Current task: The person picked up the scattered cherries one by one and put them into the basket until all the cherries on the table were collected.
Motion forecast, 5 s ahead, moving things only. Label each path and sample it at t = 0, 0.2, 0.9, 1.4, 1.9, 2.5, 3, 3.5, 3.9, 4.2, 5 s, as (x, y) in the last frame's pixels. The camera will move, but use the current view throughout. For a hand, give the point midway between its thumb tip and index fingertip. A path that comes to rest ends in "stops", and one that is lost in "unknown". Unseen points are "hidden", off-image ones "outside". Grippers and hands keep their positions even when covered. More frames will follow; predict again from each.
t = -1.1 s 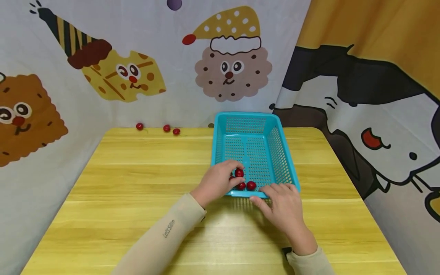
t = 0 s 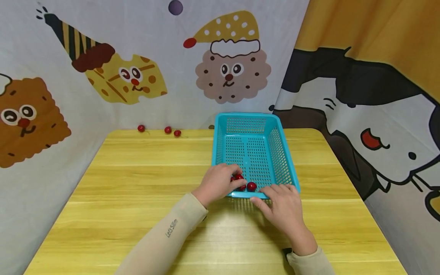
red cherry: (239, 177) (239, 178) (238, 178) (235, 180) (234, 180) (232, 181) (232, 185) stops
left hand: (245, 179) (245, 180) (245, 180) (246, 181) (246, 181) (244, 179) (242, 176) (233, 170) (222, 174) (215, 174) (178, 139)

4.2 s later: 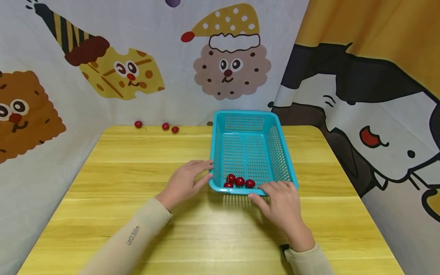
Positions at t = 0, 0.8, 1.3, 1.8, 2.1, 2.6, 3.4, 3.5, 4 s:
red cherry: (175, 130) (175, 130) hidden hidden hidden (199, 131) (239, 167) stops
left hand: (214, 172) (176, 136) (182, 133) (182, 133) (181, 141) (205, 134) (246, 170) (245, 172) (242, 174)

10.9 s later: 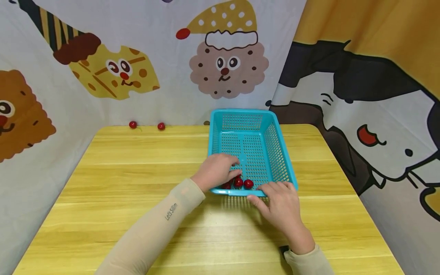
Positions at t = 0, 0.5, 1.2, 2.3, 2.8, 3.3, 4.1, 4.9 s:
red cherry: (161, 126) (161, 126) (161, 126) hidden hidden (187, 155) (206, 170) hidden
turquoise plastic basket: (249, 153) (249, 153) (248, 154) (248, 153) (245, 151) (227, 159) stops
left hand: (242, 169) (227, 162) (143, 139) (166, 125) (168, 137) (196, 155) (215, 172) (216, 174)
right hand: (254, 195) (254, 195) (255, 196) (254, 196) (251, 195) (235, 204) stops

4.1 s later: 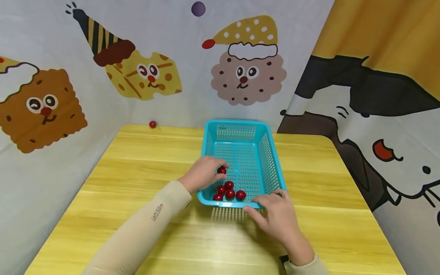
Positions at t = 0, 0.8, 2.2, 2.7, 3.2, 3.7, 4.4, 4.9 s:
red cherry: (221, 170) hidden (231, 154) stops
red cherry: (153, 124) (153, 124) (153, 124) (153, 124) (153, 124) (153, 124) (166, 136) (178, 147)
left hand: (229, 174) (230, 175) (230, 172) (220, 150) (186, 138) (168, 138) (160, 132) (185, 148)

